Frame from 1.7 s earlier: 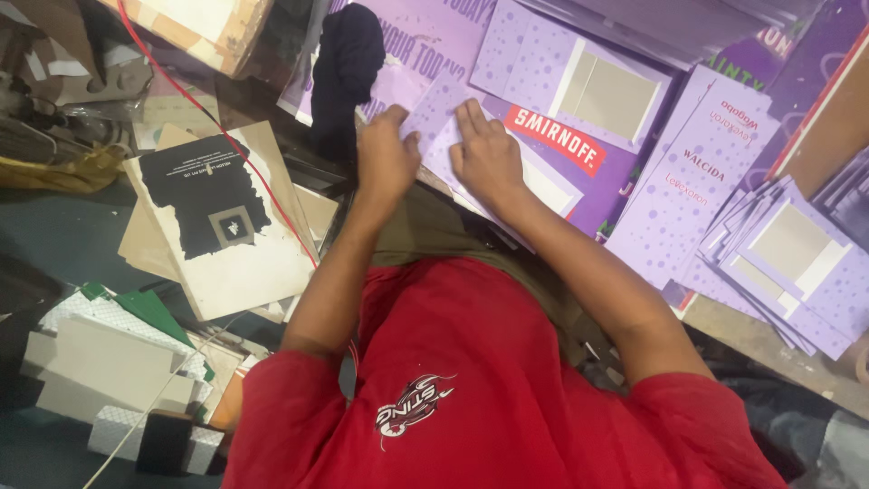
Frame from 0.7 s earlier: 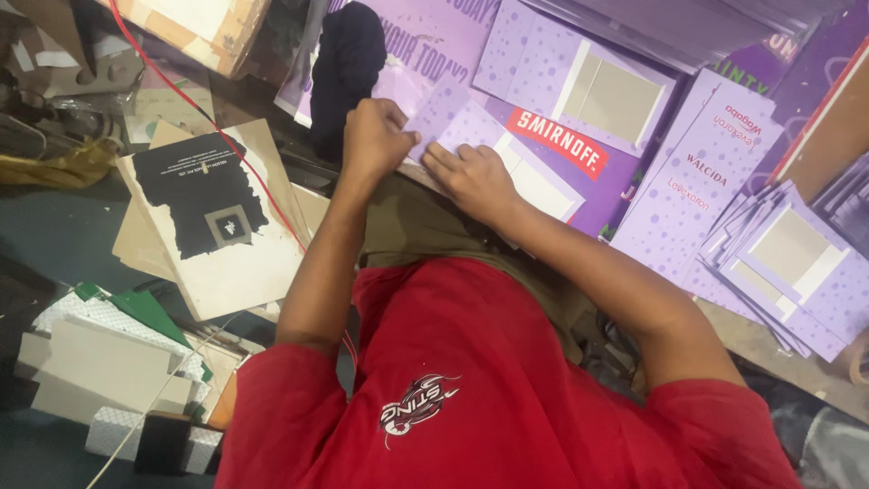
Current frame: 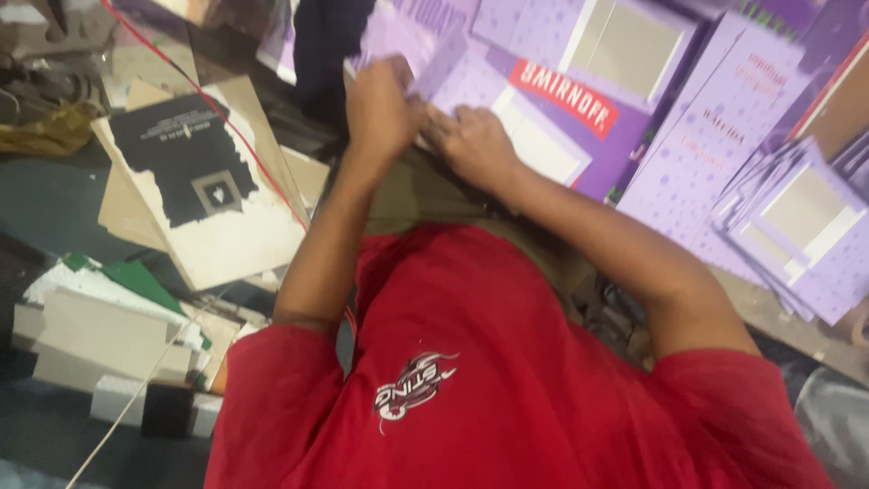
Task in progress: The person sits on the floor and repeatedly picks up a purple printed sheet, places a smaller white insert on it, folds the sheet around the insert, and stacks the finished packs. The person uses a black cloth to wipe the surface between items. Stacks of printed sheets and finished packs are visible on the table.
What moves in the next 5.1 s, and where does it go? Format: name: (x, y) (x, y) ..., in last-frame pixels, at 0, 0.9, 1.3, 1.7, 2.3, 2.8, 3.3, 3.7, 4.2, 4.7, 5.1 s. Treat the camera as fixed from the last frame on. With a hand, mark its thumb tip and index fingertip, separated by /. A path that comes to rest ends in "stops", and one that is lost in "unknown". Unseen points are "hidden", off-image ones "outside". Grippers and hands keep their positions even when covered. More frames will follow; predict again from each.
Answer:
purple dotted card cover: (496, 120) (504, 138) (508, 135) (518, 139) (547, 51) (551, 56) (555, 62) (585, 43) (593, 35) stops
purple dotted card cover: (713, 139) (713, 139) (713, 139) (713, 139) (713, 139) (713, 139) (713, 139) (731, 187) (780, 210) (620, 252) (563, 172)
left hand: (415, 98)/(403, 86) (416, 106)/(412, 90) (414, 110)/(416, 89) (433, 128)/(429, 110) (497, 34)/outside unknown
right hand: (436, 139)/(422, 119) (448, 125)/(451, 76) (450, 113)/(464, 61) (479, 190)/(531, 107) (567, 99)/(587, 70) unknown

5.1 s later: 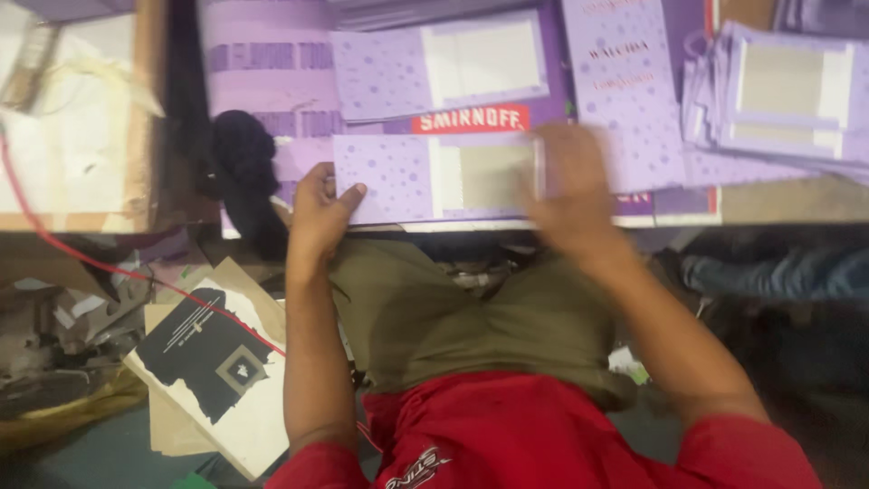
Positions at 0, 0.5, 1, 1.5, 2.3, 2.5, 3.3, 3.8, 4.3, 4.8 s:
purple dotted card cover: (441, 177) (436, 182) (432, 175) (449, 173) (465, 162) (446, 165) (447, 176) (437, 166) (450, 162) (406, 66)
left hand: (364, 190)/(356, 171) (357, 192)/(346, 171) (373, 179)/(357, 156) (437, 199)/(415, 150) (405, 182)/(387, 154) (378, 168)/(355, 155) (360, 192)/(337, 194) (354, 182)/(339, 180) (389, 187)/(375, 170) (318, 93)/(296, 81)
right hand: (532, 174)/(542, 148) (441, 184)/(427, 168) (430, 181)/(419, 164) (435, 219)/(425, 200) (434, 166)/(425, 147) (435, 187)/(410, 158) (410, 198)/(385, 172) (404, 202)/(383, 191) (414, 224)/(406, 201) (451, 112)/(439, 86)

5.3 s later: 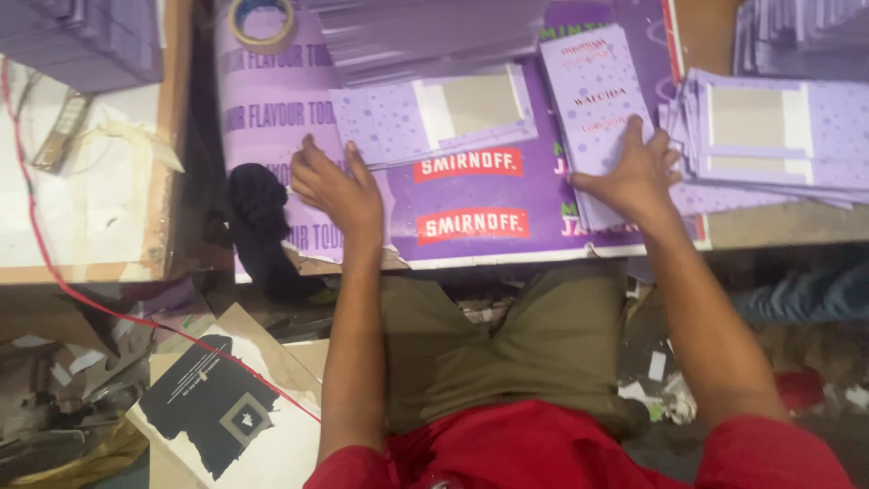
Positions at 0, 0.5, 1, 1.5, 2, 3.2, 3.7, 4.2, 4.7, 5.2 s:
black cloth: (261, 224) (261, 224) (261, 224) (261, 224) (243, 208) (263, 261) (230, 388) (300, 187) (556, 83) (538, 191)
purple dotted card cover: (604, 122) (601, 126) (599, 128) (597, 129) (468, 218) (447, 244) (428, 218) (450, 221) (424, 231) (424, 231)
left hand: (349, 146)/(305, 134) (351, 153)/(311, 142) (382, 153)/(356, 137) (381, 154)/(347, 142) (288, 213)/(240, 195) (283, 270)/(254, 253) (294, 325)/(244, 305) (322, 220)/(308, 185) (582, 73)/(609, 40) (626, 232)/(616, 237)
right hand: (570, 182)/(639, 115) (584, 177)/(638, 126) (560, 177)/(636, 117) (634, 112)/(645, 118) (495, 279)/(502, 198) (516, 270)/(503, 224) (510, 250)/(472, 233) (531, 282)/(499, 238) (559, 246)/(610, 205) (582, 227)/(690, 217)

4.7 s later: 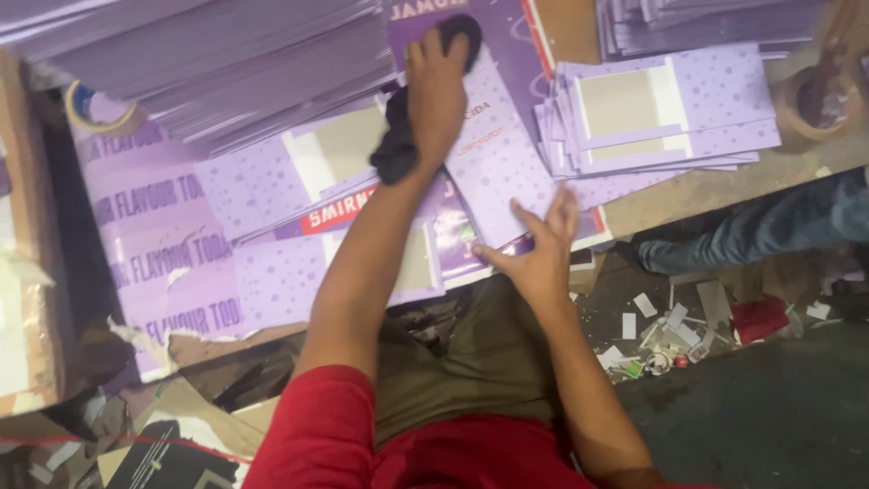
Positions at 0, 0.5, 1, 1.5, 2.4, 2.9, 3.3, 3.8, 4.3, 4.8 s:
black cloth: (424, 95) (438, 205) (138, 288) (130, 292) stops
purple dotted card cover: (333, 272) (333, 272) (347, 263) (336, 264) (341, 266) (383, 252) (370, 254) (323, 149) (297, 150) (297, 150)
purple dotted card cover: (496, 149) (496, 149) (496, 149) (496, 149) (496, 149) (496, 149) (496, 149) (496, 149) (470, 116) (482, 119)
left hand: (452, 77)/(467, 40) (531, 228)/(527, 233) outside/(26, 246) (277, 264)/(208, 262) (263, 278)/(245, 262) (311, 261)/(294, 258) (288, 277)/(275, 269) (227, 193)/(215, 201) (253, 191)/(206, 180) (252, 201)/(199, 191)
right hand: (477, 253)/(515, 202) (491, 231)/(590, 201) (413, 310)/(419, 233) (399, 319)/(367, 232) (348, 289)/(313, 273) (350, 304)/(328, 286) (349, 314)/(312, 285) (388, 206)/(384, 156) (463, 190)/(516, 126) (470, 172)/(523, 143)

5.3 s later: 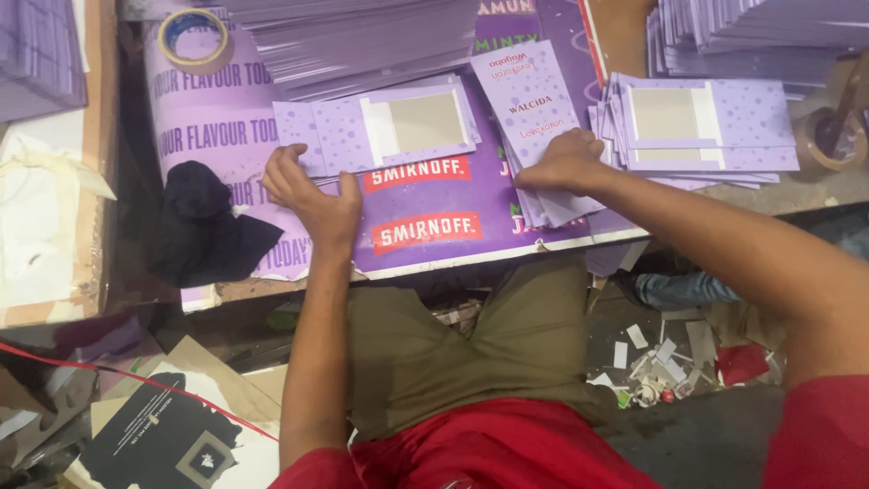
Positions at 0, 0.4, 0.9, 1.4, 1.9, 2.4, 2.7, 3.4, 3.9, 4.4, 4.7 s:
black cloth: (208, 228) (208, 228) (208, 228) (196, 213) (348, 191) (236, 255) (236, 255) (236, 255) (213, 236) (579, 70) (563, 58)
purple dotted card cover: (539, 129) (614, 178) (384, 216) (376, 211) (371, 205) (377, 218) (385, 216) (381, 222) (379, 212) (418, 201) (418, 201)
left hand: (343, 179)/(306, 152) (364, 200)/(336, 173) (337, 239)/(287, 215) (221, 223)/(176, 209) (367, 222)/(367, 193) (347, 228)/(283, 220) (351, 218)/(310, 202) (338, 244)/(326, 240) (262, 247)/(189, 229) (565, 106)/(558, 67) (571, 82)/(570, 54)
right hand: (525, 182)/(571, 158) (645, 164)/(593, 193) (497, 191)/(493, 162) (406, 267)/(376, 222) (413, 247)/(396, 213) (408, 249)/(381, 231) (409, 246)/(382, 229) (386, 254)/(363, 232) (408, 244)/(391, 214) (540, 200)/(592, 158) (541, 210)/(590, 170)

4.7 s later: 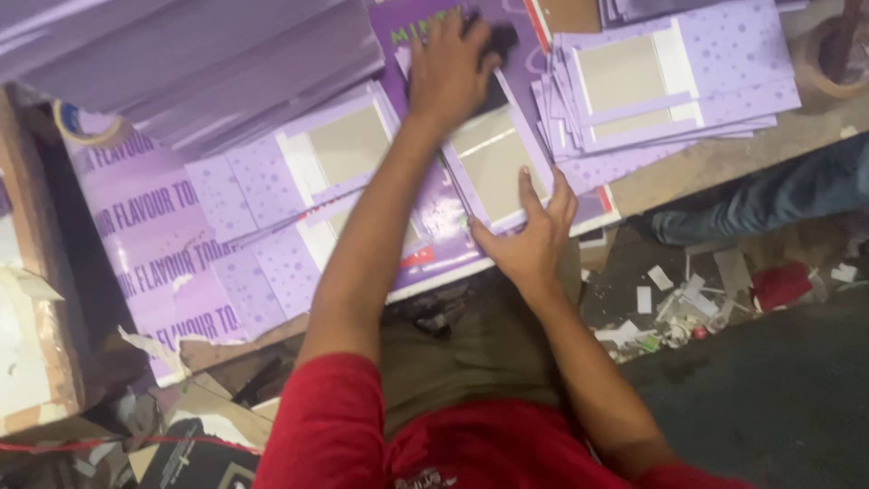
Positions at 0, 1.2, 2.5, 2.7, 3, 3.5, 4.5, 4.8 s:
black cloth: (472, 48) (148, 337) (118, 326) stops
purple dotted card cover: (323, 265) (325, 248) (288, 159) stops
purple dotted card cover: (486, 136) (486, 136) (493, 118) (492, 122) (488, 123) (510, 114) (531, 93) (521, 84)
left hand: (494, 69)/(486, 35) (229, 264)/(174, 265) (217, 198)/(168, 190) (216, 199)/(169, 191) (215, 198)/(168, 190) (211, 194)/(168, 188) (198, 194)/(172, 188) (197, 198)/(177, 195)
right hand: (475, 229)/(523, 177) (383, 238)/(408, 182) (459, 173)/(522, 100) (452, 180)/(512, 131) (449, 177)/(500, 148) (492, 148)/(521, 134) (525, 97)/(528, 86) (512, 82)/(524, 85)

